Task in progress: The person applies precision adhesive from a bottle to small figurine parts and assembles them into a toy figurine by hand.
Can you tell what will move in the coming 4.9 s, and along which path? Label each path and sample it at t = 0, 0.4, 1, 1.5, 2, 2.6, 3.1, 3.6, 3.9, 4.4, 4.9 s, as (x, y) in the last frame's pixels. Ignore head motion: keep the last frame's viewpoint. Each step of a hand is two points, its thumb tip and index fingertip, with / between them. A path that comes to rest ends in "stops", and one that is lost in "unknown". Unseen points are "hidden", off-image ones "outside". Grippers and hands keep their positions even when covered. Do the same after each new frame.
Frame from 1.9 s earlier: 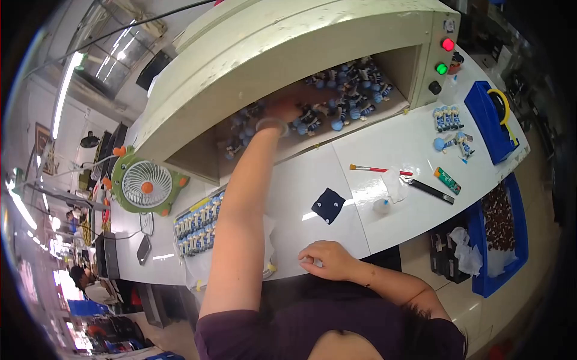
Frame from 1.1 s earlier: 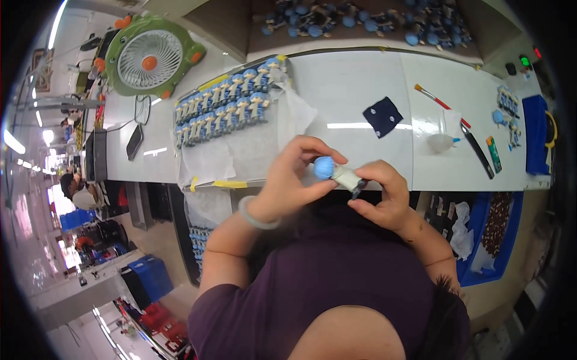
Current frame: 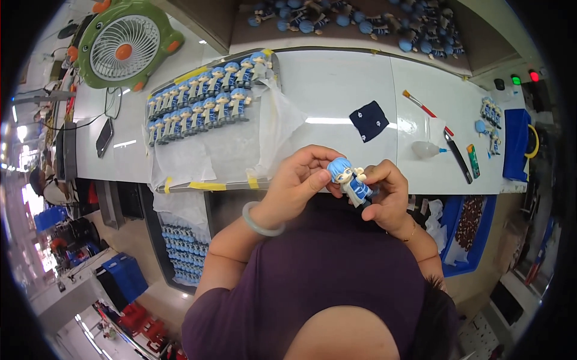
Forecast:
blue-haired toy figurine: (350, 182) (348, 186) (350, 191) (333, 200) (356, 175) (305, 208) (308, 251) (335, 245) (330, 231) (305, 211) (312, 214)
glue bottle with blue nozzle: (426, 148) (426, 148) (426, 148) (426, 148) hidden hidden hidden hidden hidden (425, 139) (375, 187)
left hand: (330, 175)/(341, 158) (328, 179)/(337, 161) (334, 187)/(344, 162) (322, 187)/(346, 173) (344, 164)/(363, 165) (287, 206)/(305, 200) (295, 250)/(307, 245) (328, 241)/(340, 234) (327, 224)/(336, 218) (291, 203)/(309, 193) (301, 207)/(309, 186)
right hand: (359, 220)/(362, 181) (364, 228)/(360, 187) (345, 229)/(367, 194) (360, 235)/(375, 202) (428, 156)/(454, 138) (431, 181)/(415, 162) (428, 94)/(411, 90) (413, 119)/(423, 102) (413, 133)/(421, 115) (417, 147)/(420, 134) (363, 201)/(363, 174)

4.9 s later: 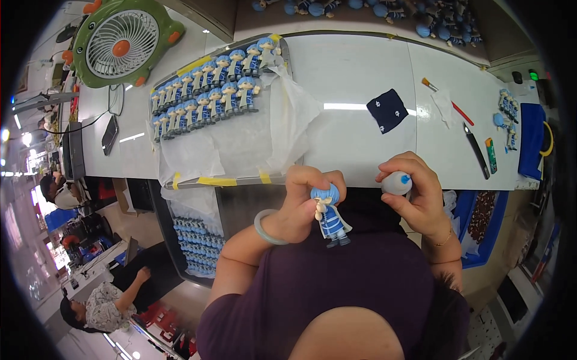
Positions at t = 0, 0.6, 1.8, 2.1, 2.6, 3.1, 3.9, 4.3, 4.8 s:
blue-haired toy figurine: (330, 215) (304, 205) (313, 202) (314, 203) (316, 203) (336, 192) (357, 209) (353, 210) (352, 205)
glue bottle with blue nozzle: (397, 184) (376, 172) (388, 175) (389, 176) (390, 179) (445, 136) stops
left hand: (318, 208)/(326, 183) (294, 188)/(309, 176) (300, 172)/(321, 174) (302, 173)/(323, 173) (304, 172)/(324, 172) (316, 180)/(338, 172) (340, 193)/(360, 194) (343, 202)/(359, 199) (341, 186)/(357, 194)
right hand: (383, 199)/(385, 170) (380, 178)/(375, 155) (399, 184)/(385, 172) (391, 187)/(384, 176) (387, 194)/(385, 182) (436, 143)/(442, 129) (358, 230)/(366, 210) (353, 232)/(361, 215) (360, 226)/(357, 226)

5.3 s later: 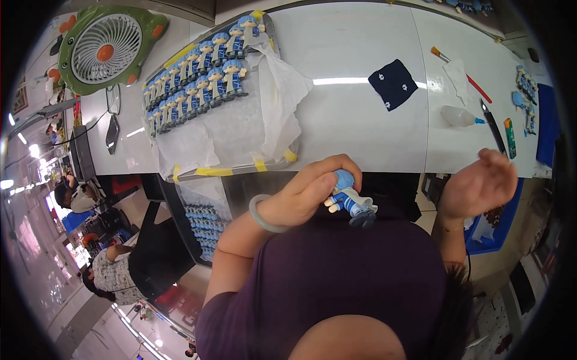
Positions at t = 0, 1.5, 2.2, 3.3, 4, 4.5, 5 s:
blue-haired toy figurine: (350, 199) (359, 170) (351, 177) (319, 203) (319, 203) (314, 201) (310, 199)
glue bottle with blue nozzle: (458, 117) (406, 155) (394, 183) (389, 158) (385, 159) (381, 159) (379, 165)
left hand: (339, 178)/(357, 189) (330, 147)/(356, 174) (325, 166)/(345, 147) (316, 172)/(341, 190) (316, 193)/(336, 195) (310, 183)/(332, 190) (306, 169)/(329, 189)
right hand: (468, 188)/(495, 169) (387, 189)/(397, 148) (369, 214)/(382, 179) (381, 170)/(386, 147) (382, 167)/(387, 145) (382, 166)/(385, 141) (398, 162)/(388, 144)

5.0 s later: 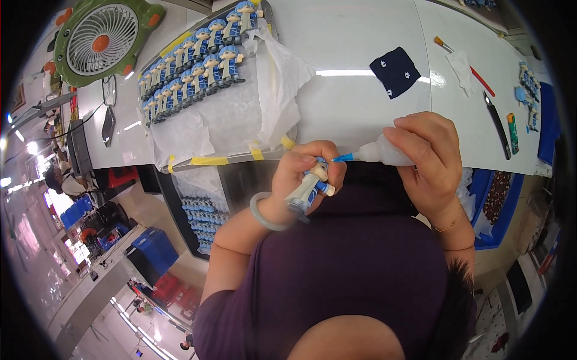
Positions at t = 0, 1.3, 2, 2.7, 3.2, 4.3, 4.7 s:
blue-haired toy figurine: (309, 188) (310, 183) (312, 182) (323, 184) (323, 186) (367, 161) (359, 158)
glue bottle with blue nozzle: (385, 151) (382, 160) (385, 159) (439, 138) (438, 127) (460, 106) (460, 106)
left hand: (306, 155)/(330, 177) (305, 148)/(325, 169) (308, 146)/(331, 167) (315, 153)/(339, 164) (300, 149)/(338, 162) (351, 186)/(343, 149) (353, 194)/(341, 150)
right hand: (402, 151)/(393, 130) (399, 167)/(384, 150) (404, 169)/(397, 149) (426, 146)/(434, 122) (424, 139)/(431, 114) (379, 188)/(389, 152) (372, 159)/(373, 114)

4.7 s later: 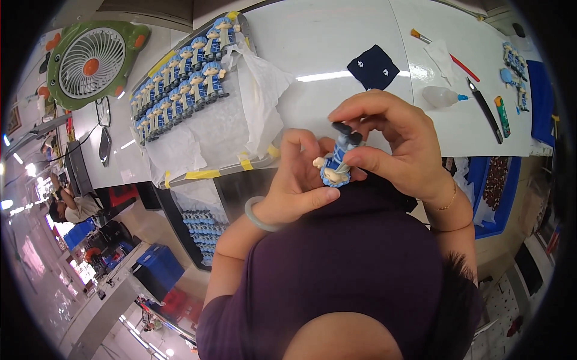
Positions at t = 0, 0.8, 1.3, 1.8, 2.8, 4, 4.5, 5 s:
blue-haired toy figurine: (339, 158) (308, 173) (302, 166) (300, 167) (302, 163) (294, 169) (280, 156) (269, 165)
glue bottle with blue nozzle: (440, 96) (440, 96) (409, 132) (396, 153) (387, 152) (442, 92) (439, 85) (439, 85)
left hand: (337, 194)/(321, 153) (337, 205)/(325, 171) (335, 200)/(314, 160) (335, 197)/(309, 157) (335, 199)/(312, 157) (335, 184)/(314, 156) (308, 164)/(290, 149) (301, 180)/(274, 156)
right hand: (351, 158)/(348, 115) (452, 111)/(480, 90) (402, 141)/(399, 115) (416, 151)/(394, 133) (403, 151)/(383, 136) (435, 101)/(441, 85) (461, 108)/(470, 84) (501, 111)/(503, 103)

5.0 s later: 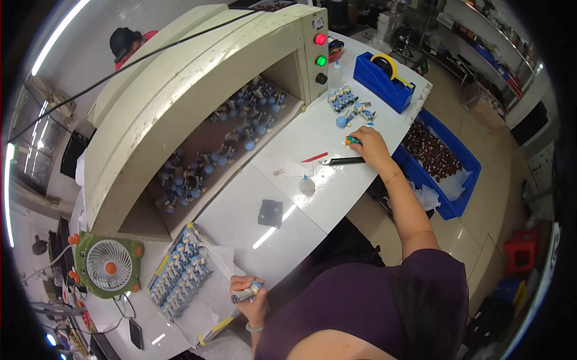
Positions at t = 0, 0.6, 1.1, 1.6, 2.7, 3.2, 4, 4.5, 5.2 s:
blue-haired toy figurine: (247, 292) (248, 293) (251, 291) (257, 277) (252, 276) (257, 298) (255, 298) (255, 299) (225, 287)
glue bottle with blue nozzle: (307, 186) (307, 186) (307, 186) (307, 186) (307, 186) (307, 186) (307, 186) (307, 186) (300, 203)
green lighter: (354, 140) (318, 168) (317, 169) hidden hidden hidden (314, 168) (333, 136) (323, 147)
left hand: (267, 290)/(247, 287) (267, 289)/(249, 287) (271, 289)/(253, 286) (276, 277)/(264, 271) (273, 276)/(258, 271) (278, 290)/(260, 287) (277, 294)/(259, 290) (275, 295)/(258, 291) (242, 290)/(226, 284)
right hand: (355, 144)/(352, 138) (314, 162)/(319, 172) (317, 161)/(322, 170) (342, 138)/(341, 139) (332, 115)/(331, 106) (327, 147)/(334, 157) (314, 160)/(318, 167) (330, 137)/(335, 134) (302, 215)/(296, 199)

